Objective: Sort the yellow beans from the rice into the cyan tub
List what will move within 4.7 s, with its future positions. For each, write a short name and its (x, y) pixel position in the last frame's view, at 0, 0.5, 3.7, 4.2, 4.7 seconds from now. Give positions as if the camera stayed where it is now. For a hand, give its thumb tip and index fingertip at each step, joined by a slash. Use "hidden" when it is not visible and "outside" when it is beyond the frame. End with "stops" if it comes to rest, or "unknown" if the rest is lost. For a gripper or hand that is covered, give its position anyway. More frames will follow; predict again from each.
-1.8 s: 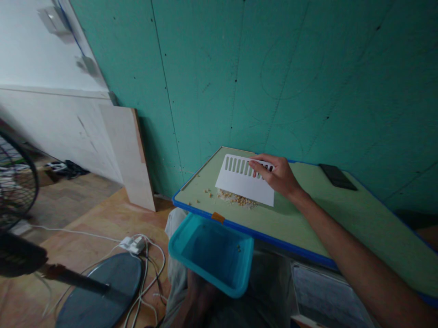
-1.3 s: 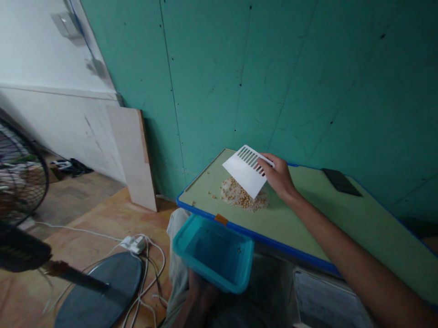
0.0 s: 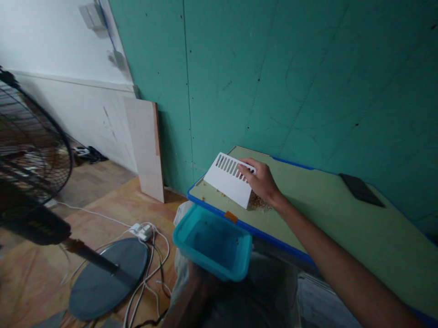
white slotted plastic scraper: (229, 179) (227, 181) (268, 170) (264, 171) (262, 173)
cyan plastic tub: (213, 242) (192, 227) (212, 242) (212, 243) hidden
left hand: (194, 238)/(208, 230) (187, 225)/(195, 220) (207, 237)/(209, 239) (206, 239)/(204, 242) unknown
right hand: (239, 165)/(235, 164) (235, 168)/(231, 166) (280, 159)/(276, 156) (276, 160)/(271, 158) (274, 161)/(268, 158)

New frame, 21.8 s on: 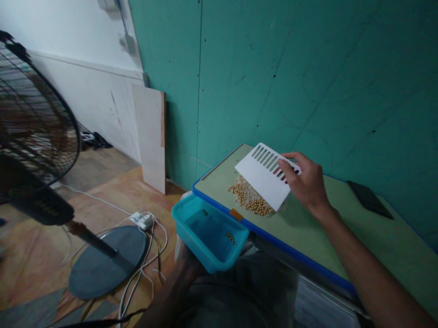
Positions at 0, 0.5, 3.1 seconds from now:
white slotted plastic scraper: (267, 174) (257, 185) (238, 192)
right hand: (279, 161)/(278, 159) (269, 172)/(268, 172) (253, 178)/(249, 176)

